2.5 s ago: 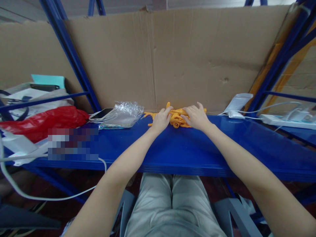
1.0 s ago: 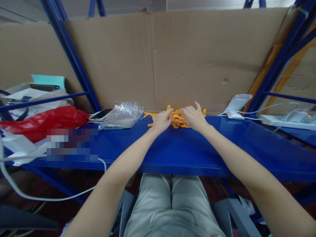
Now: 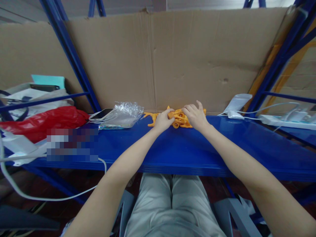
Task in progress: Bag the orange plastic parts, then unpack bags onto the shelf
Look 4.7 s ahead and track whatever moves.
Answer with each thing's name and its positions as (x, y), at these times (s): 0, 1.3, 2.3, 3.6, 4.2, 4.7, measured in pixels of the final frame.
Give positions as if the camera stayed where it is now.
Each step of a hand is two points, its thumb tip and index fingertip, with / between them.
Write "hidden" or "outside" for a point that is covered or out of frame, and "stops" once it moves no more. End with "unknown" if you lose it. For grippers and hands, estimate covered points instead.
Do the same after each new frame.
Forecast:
small orange plastic cap: hidden (217, 119) (211, 114) (207, 113) stops
left hand: (172, 117)/(173, 111) (168, 117)/(169, 112) (169, 118)/(170, 112) (167, 116)/(173, 109) (172, 119)/(180, 112) (174, 119)/(183, 109)
right hand: (187, 112)/(181, 112) (217, 118)/(217, 115) (208, 118)/(211, 110) (205, 112)/(208, 113) (179, 118)/(183, 128) (179, 119)/(183, 124)

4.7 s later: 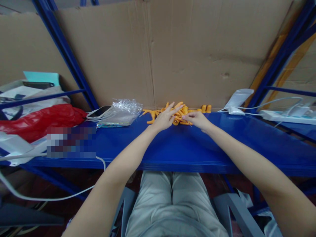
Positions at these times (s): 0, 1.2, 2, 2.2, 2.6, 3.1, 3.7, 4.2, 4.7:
orange T-shaped plastic part: hidden hidden (173, 101) (159, 99) (147, 109) stops
left hand: (174, 116)/(182, 106) (184, 121)/(184, 125) (175, 107)/(174, 111) (161, 103)/(160, 107) (146, 109)/(147, 111) (145, 111)/(146, 113) (146, 112)/(147, 113) (146, 114)/(147, 115) (146, 114)/(147, 118)

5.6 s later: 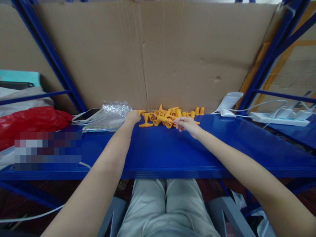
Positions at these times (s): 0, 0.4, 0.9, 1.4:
left hand: (139, 115)/(137, 115) (150, 108)/(150, 109) (168, 113)/(168, 114) (171, 124)/(173, 119)
right hand: (175, 122)/(173, 123) (187, 117)/(185, 119) unknown

